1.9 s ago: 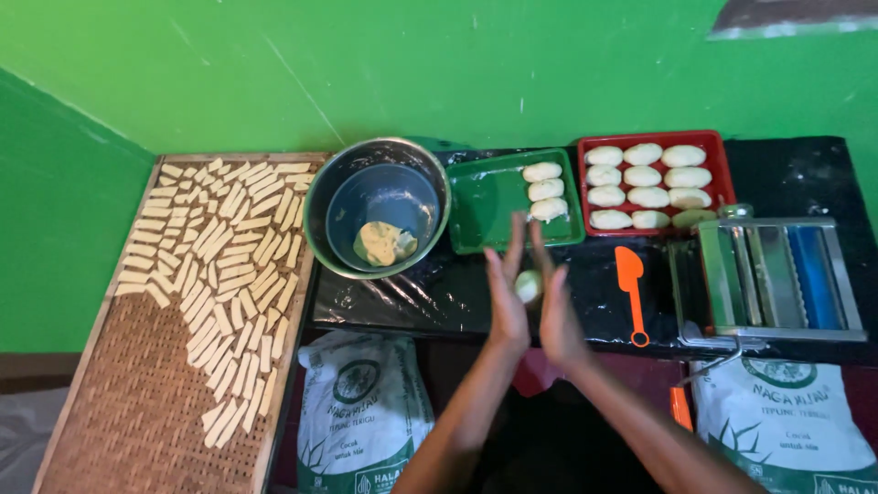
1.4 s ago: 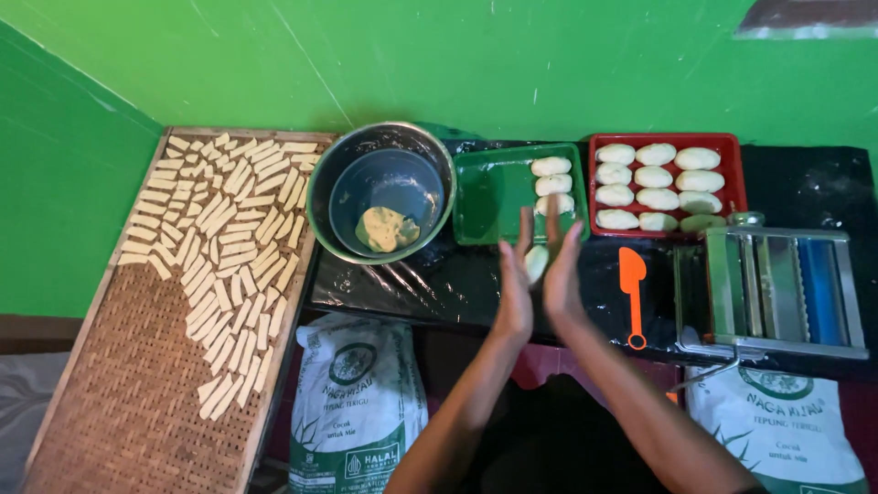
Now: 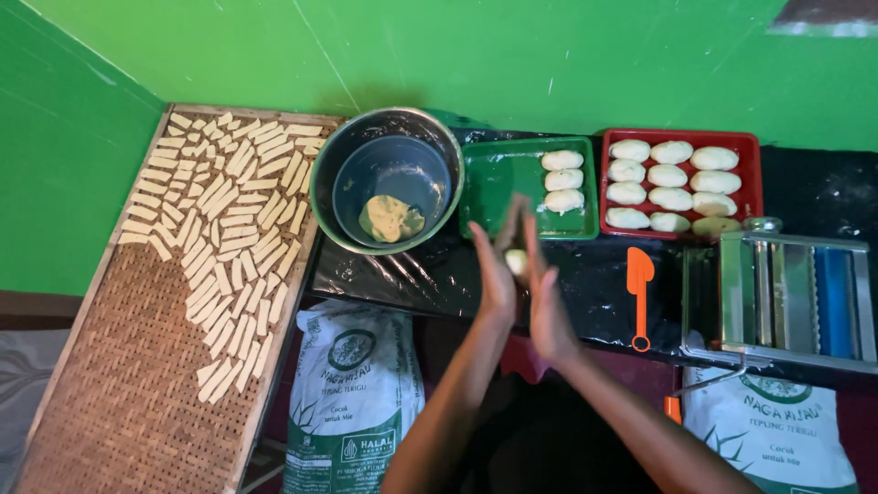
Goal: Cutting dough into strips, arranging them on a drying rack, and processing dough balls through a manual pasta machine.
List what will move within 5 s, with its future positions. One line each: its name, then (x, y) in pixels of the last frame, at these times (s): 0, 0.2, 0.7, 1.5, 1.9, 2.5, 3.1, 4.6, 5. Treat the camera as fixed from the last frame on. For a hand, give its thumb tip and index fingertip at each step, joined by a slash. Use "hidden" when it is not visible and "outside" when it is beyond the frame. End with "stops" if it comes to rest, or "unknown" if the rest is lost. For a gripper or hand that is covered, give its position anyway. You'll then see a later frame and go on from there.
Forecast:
pale dough piece: (517, 263) (543, 253) (528, 254) (506, 272) (494, 268) (492, 276) (521, 281) (723, 294) (763, 274)
pasta machine crank with orange grip: (678, 394) (678, 394) (678, 394) (678, 394) (678, 394) (678, 394) (678, 394) (654, 395) (655, 387)
left hand: (469, 224)/(513, 197) (503, 246)/(538, 217) (486, 234)/(531, 217) (461, 234)/(501, 216) (442, 220)/(464, 193) (447, 232)/(484, 211) (524, 280)/(519, 262) (741, 320)/(730, 274) (767, 301)/(778, 261)
right hand: (552, 266)/(526, 216) (590, 203)/(574, 166) (559, 216)/(554, 175) (531, 258)/(512, 213) (511, 267)/(501, 226) (504, 287)/(502, 242) (613, 239)/(619, 218) (630, 409)/(638, 397) (634, 404)/(639, 391)

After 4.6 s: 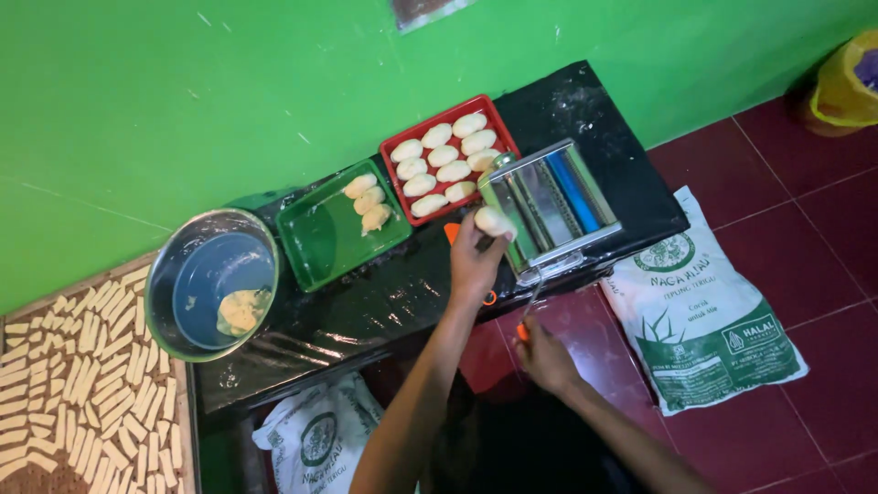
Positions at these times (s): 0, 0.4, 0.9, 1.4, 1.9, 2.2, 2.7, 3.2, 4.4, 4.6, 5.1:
pale dough piece: (494, 224) (529, 186) (540, 181) (541, 184) (534, 190) (531, 191) (526, 190) (524, 180) stops
pasta machine crank with orange grip: (524, 324) (529, 316) (535, 310) (532, 311) (527, 315) (515, 319) (536, 306) (581, 286) (540, 290) (525, 291) (521, 302)
left hand: (513, 236)/(489, 206) (532, 208)/(520, 176) (534, 205)/(527, 173) (537, 204)/(531, 179) (531, 209)/(520, 187) (531, 212)/(520, 189) (526, 212)/(512, 185) (493, 195)/(473, 177) (511, 176)/(504, 184) (507, 176)/(501, 182) (506, 182)/(495, 186)
right hand: (518, 346)/(522, 332) (520, 340)/(523, 326) (527, 335)/(528, 320) (522, 338)/(524, 325) (520, 339)/(520, 328) (507, 338)/(504, 334) (522, 331)/(520, 331) (565, 303)/(569, 308) (538, 307)/(543, 312) (506, 311)/(515, 312) (514, 322)/(509, 324)

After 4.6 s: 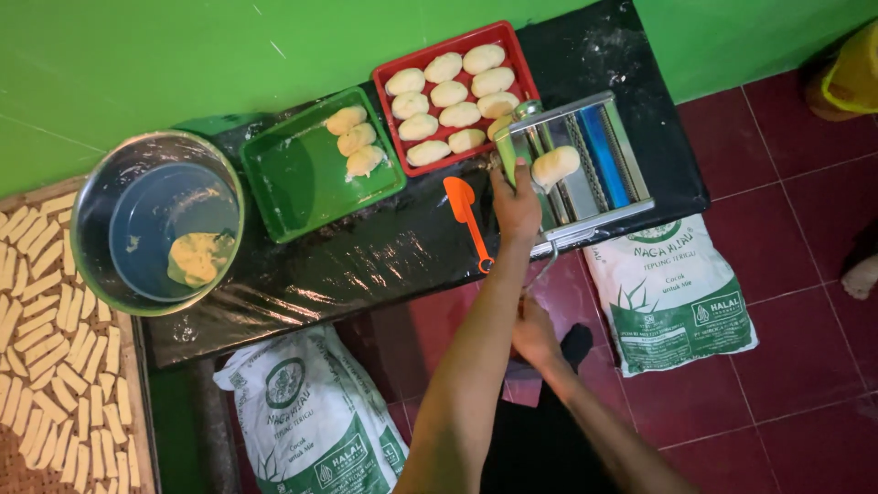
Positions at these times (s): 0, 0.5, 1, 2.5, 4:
pasta machine crank with orange grip: (527, 291) (524, 311) (589, 297) (515, 304) (593, 280)
left hand: (521, 154)/(511, 157) (519, 160)/(503, 161) (519, 160)/(508, 161) (517, 163)/(513, 183) (517, 167)/(513, 184)
right hand: (500, 303)/(508, 302) (511, 323)/(505, 323) (578, 311)/(582, 314) (493, 318)/(489, 330) (587, 290)/(595, 287)

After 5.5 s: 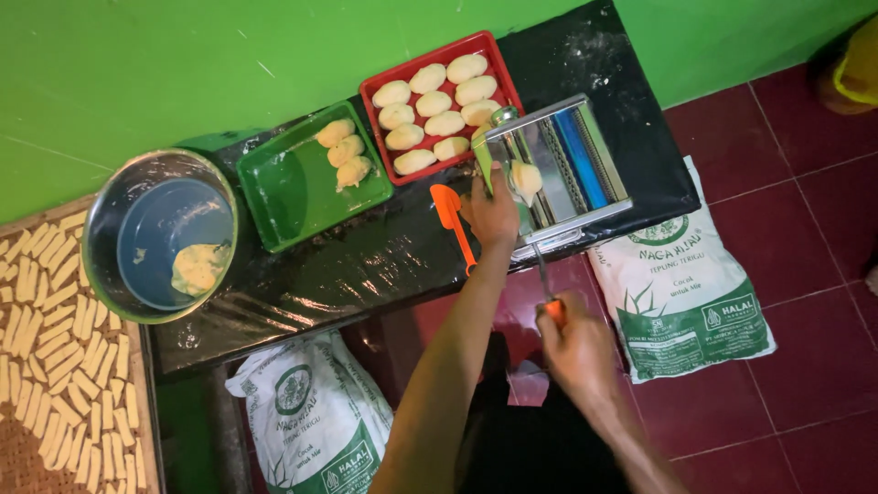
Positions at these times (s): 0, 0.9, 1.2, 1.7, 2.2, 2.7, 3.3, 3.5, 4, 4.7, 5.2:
pale dough piece: (525, 180) (525, 180) (525, 180) (525, 180) (525, 180) (483, 201) (478, 210) (478, 212) (477, 214) (474, 220) (468, 222)
pasta machine crank with orange grip: (550, 299) (576, 279) (554, 284) (503, 306) (532, 309) (570, 296) (616, 279) (613, 273) (565, 284) (525, 300) (492, 313)
left hand: (498, 163)/(496, 176) (495, 168)/(494, 185) (497, 162)/(497, 178) (497, 164)/(490, 175) (499, 169)/(491, 192) (449, 219)/(453, 204) (438, 225)/(439, 207) (437, 226)/(437, 209) (434, 231)/(435, 214) (434, 233)/(431, 214) (426, 234)/(425, 215)
right hand: (538, 315)/(554, 317) (573, 285)/(583, 283) (546, 294)/(556, 297) (488, 320)/(486, 331) (524, 325)/(526, 325) (564, 308)/(571, 306) (609, 286)/(622, 290) (611, 282)/(623, 283) (554, 294)/(568, 288) (516, 312)/(514, 326) (481, 327)/(479, 344)

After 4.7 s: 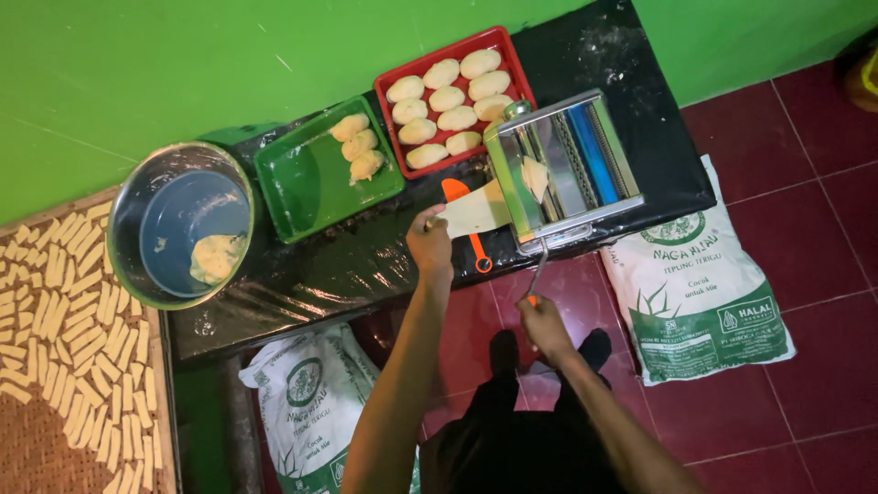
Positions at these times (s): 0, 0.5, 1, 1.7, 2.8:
pasta machine crank with orange grip: (532, 292) (499, 301) (536, 297) (617, 279) (524, 291)
right hand: (523, 304)/(520, 318) (488, 315)/(485, 331) (520, 311)/(528, 313) (609, 286)/(612, 273) (509, 307)/(514, 304)

